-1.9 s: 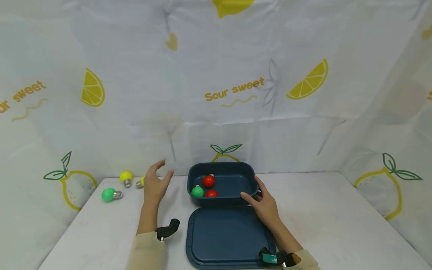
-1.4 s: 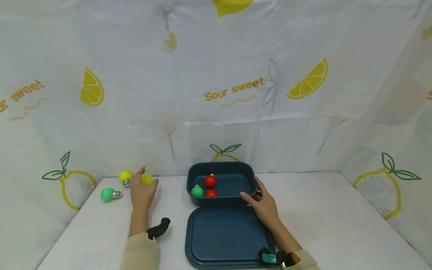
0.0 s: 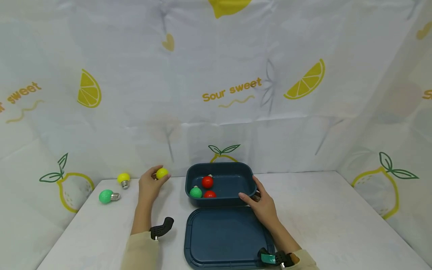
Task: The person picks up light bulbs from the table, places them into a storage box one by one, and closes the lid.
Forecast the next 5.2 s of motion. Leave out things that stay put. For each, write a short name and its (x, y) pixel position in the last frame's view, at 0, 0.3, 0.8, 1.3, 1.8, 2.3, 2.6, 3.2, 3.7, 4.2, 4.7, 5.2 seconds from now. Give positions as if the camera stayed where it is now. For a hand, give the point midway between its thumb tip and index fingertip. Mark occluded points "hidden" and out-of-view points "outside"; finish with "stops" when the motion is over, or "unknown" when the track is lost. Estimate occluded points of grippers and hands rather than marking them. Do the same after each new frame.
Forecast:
yellow light bulb: (161, 174) (171, 167) (189, 166) (204, 173) (211, 179) (211, 181) (211, 181) (211, 182) (212, 184) (213, 185) (213, 184) (217, 188)
left hand: (170, 171) (181, 166) (199, 166) (216, 173) (221, 180) (221, 181) (221, 182) (221, 182) (221, 184) (222, 185) (222, 185) (220, 180)

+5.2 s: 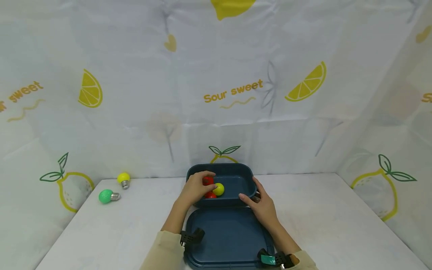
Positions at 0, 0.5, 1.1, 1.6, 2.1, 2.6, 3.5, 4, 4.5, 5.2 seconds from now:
yellow light bulb: (124, 179) (124, 179) (124, 179) (124, 179) (124, 179) (124, 179) (126, 176) (129, 177) (139, 181) (148, 183)
left hand: (221, 181) (194, 165) (155, 166) (144, 178) (142, 183) (141, 185) (138, 180) (139, 180) (146, 182) (156, 182)

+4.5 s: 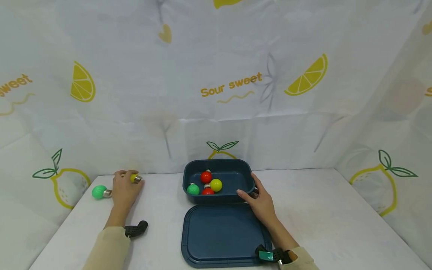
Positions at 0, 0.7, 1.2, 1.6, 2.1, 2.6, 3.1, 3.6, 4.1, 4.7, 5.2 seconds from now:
yellow light bulb: (135, 178) (145, 180) (152, 177) (163, 168) (181, 159) (192, 161) (200, 172) (202, 176) stops
left hand: (143, 178) (153, 179) (161, 177) (173, 168) (192, 160) (202, 161) (210, 173) (212, 177) stops

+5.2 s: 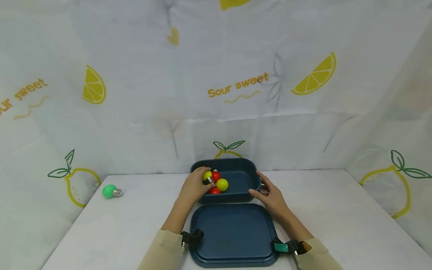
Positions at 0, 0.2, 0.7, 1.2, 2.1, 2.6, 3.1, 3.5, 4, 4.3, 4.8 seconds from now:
left hand: (217, 178) (218, 179) (219, 179) (219, 180) (218, 181) (219, 183) (219, 183) (218, 183) (219, 178) (203, 167) (160, 174)

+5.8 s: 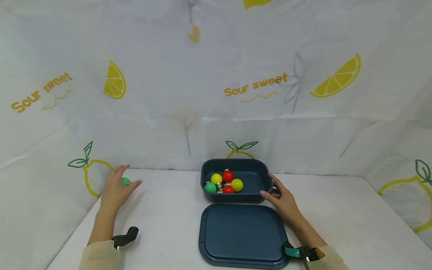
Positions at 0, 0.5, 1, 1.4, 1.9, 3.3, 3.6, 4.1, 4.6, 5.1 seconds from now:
green light bulb: (126, 181) (127, 184) (126, 186) (126, 185) (135, 176) (198, 161) (205, 163) (210, 164) (215, 172) (216, 174)
left hand: (138, 175) (137, 184) (136, 185) (136, 185) (147, 174) (211, 161) (216, 162) (222, 164) (228, 172) (226, 174)

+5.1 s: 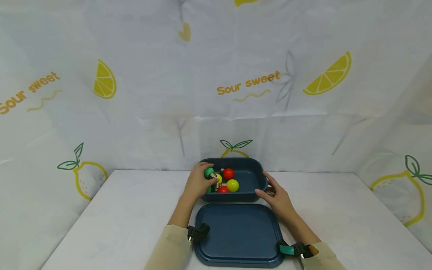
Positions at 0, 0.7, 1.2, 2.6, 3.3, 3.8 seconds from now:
left hand: (221, 173) (223, 178) (223, 178) (220, 169) (190, 192) (203, 224)

